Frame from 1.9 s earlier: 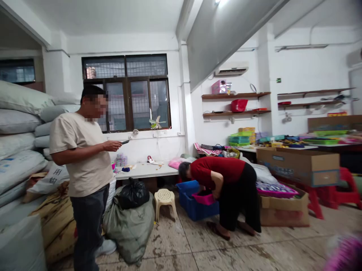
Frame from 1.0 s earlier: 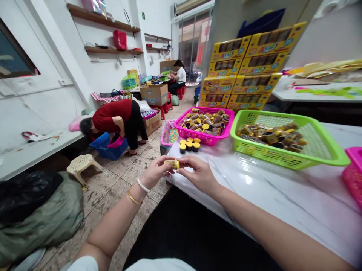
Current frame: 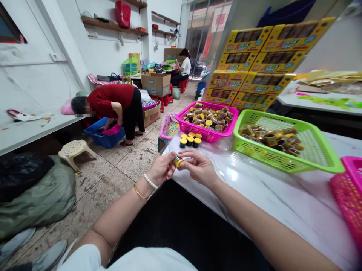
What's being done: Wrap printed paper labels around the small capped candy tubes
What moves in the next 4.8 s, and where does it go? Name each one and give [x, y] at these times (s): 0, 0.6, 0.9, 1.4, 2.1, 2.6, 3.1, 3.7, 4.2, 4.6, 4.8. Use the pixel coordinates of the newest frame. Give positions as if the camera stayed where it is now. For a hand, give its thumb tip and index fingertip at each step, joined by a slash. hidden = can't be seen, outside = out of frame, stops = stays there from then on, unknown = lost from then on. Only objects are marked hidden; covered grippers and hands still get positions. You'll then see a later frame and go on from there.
yellow-capped candy tube with label: [179, 162] [238, 127] hidden hidden hidden hidden hidden hidden hidden hidden hidden
printed yellow label: hidden hidden hidden hidden [212, 199] [190, 169] [190, 154] [189, 156] [185, 158] [178, 161] [174, 162]
left hand: [175, 150]/[176, 161] [175, 151]/[179, 158] [182, 154]/[178, 156] [184, 159]/[181, 160] [192, 170]/[190, 168] [188, 174]/[197, 174] [179, 163]/[180, 156] [179, 157]/[182, 160] [180, 159]/[180, 172] [177, 162]/[177, 163] [174, 159]/[173, 162]
right hand: [180, 164]/[180, 158] [228, 131]/[230, 124] [203, 154]/[202, 154] [188, 165]/[190, 167] [205, 147]/[205, 150] [201, 147]/[197, 157] [192, 156]/[193, 161] [192, 153]/[191, 163] [187, 158]/[187, 165] [180, 165]/[180, 171] [188, 149]/[190, 151]

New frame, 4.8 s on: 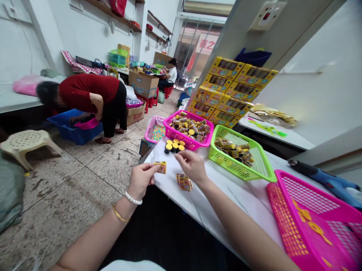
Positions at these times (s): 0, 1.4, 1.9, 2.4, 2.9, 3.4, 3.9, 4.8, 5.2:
yellow-capped black candy tube: [180, 149] [178, 158] [171, 165] [168, 161] [165, 162] [168, 165] [238, 144] hidden hidden
printed yellow label: [161, 167] [166, 159] [163, 163] [164, 160] [163, 162] [167, 164] hidden hidden hidden
left hand: [162, 165]/[159, 167] [165, 156]/[164, 159] [172, 165]/[169, 160] [172, 163]/[170, 157] [166, 151]/[165, 157] [166, 155]/[166, 165] [167, 154]/[163, 155] [173, 162]/[169, 157] [175, 170]/[172, 167]
right hand: [175, 155]/[176, 157] [176, 161]/[181, 157] [170, 168]/[169, 161] [169, 167]/[169, 160] [169, 165]/[166, 159] [173, 165]/[171, 161] [225, 137]/[228, 132] [186, 169]/[185, 168] [185, 171]/[186, 169]

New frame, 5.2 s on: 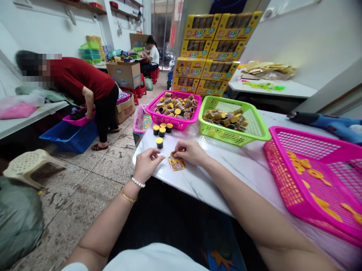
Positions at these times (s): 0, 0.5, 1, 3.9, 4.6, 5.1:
printed yellow label: [176, 160] [175, 148] [171, 144] [154, 160] [147, 142] [152, 142]
left hand: [164, 157]/[160, 154] [168, 154]/[166, 154] [160, 151]/[160, 158] [156, 155]/[153, 160] [144, 141]/[143, 141] [149, 138]/[149, 141]
right hand: [175, 155]/[176, 153] [174, 148]/[170, 142] [173, 140]/[172, 150] [160, 154]/[164, 159] [159, 140]/[160, 134] [157, 145]/[163, 140]

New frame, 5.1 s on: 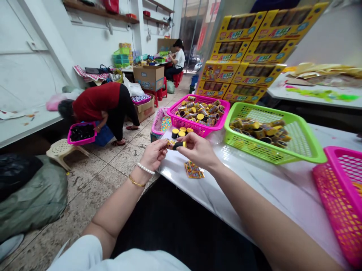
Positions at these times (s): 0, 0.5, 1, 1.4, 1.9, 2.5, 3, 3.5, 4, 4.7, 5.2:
yellow-capped black candy tube: [179, 145] [179, 140] [171, 146] [166, 148] [167, 152] [253, 125] hidden hidden hidden hidden hidden
yellow-capped black candy tube: [178, 136] [178, 136] [178, 136] [178, 136] [178, 136] [178, 136] [178, 136] [178, 136] [178, 136] [179, 135] [176, 144]
printed yellow label: [171, 144] [168, 139] [166, 146] [163, 148] [167, 152] hidden hidden hidden hidden hidden hidden
printed yellow label: hidden hidden hidden hidden hidden hidden [191, 167] [183, 152] [158, 146] [154, 148] [158, 153]
left hand: [168, 139]/[168, 142] [164, 137]/[162, 136] [170, 146]/[168, 141] [172, 152]/[169, 145] [165, 142]/[168, 151] [169, 137]/[166, 139] [185, 154]/[182, 159] [179, 150]/[178, 155] [153, 145]/[156, 147] [154, 150]/[146, 148] [158, 156]/[155, 151]
right hand: [176, 147]/[182, 143] [174, 147]/[181, 138] [175, 149]/[170, 142] [169, 153]/[171, 147] [171, 155]/[172, 150] [239, 124]/[246, 116] [192, 157]/[190, 158] [182, 144]/[187, 153] [159, 139]/[164, 149] [176, 136]/[183, 132] [178, 144]/[178, 138]

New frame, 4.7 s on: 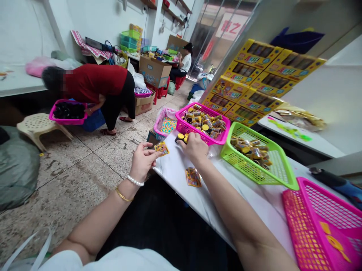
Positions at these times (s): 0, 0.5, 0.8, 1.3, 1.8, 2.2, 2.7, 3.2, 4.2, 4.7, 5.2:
yellow-capped black candy tube: [186, 141] [183, 150] [186, 159] [183, 163] [182, 148] [176, 154] [174, 157] [173, 158] [167, 158] [175, 160] hidden
printed yellow label: [162, 149] [164, 155] [171, 151] [174, 154] [164, 152] [165, 154] [165, 156] [162, 157] [164, 156] [174, 159] hidden
left hand: [164, 152]/[152, 147] [165, 159]/[161, 153] [171, 155]/[162, 146] [179, 162]/[173, 158] [164, 153]/[162, 153] [164, 150]/[166, 151] [165, 152]/[164, 156] [170, 156]/[167, 155] [170, 162]/[168, 155] [174, 149]/[172, 159] [180, 140]/[176, 132]
right hand: [180, 140]/[188, 138] [184, 150]/[184, 143] [182, 151]/[177, 155] [179, 157]/[177, 161] [188, 151]/[183, 139] [177, 159]/[178, 150] [175, 163]/[177, 155] [174, 166]/[175, 158] [169, 162]/[169, 160] [178, 163]/[174, 155] [247, 141]/[253, 133]

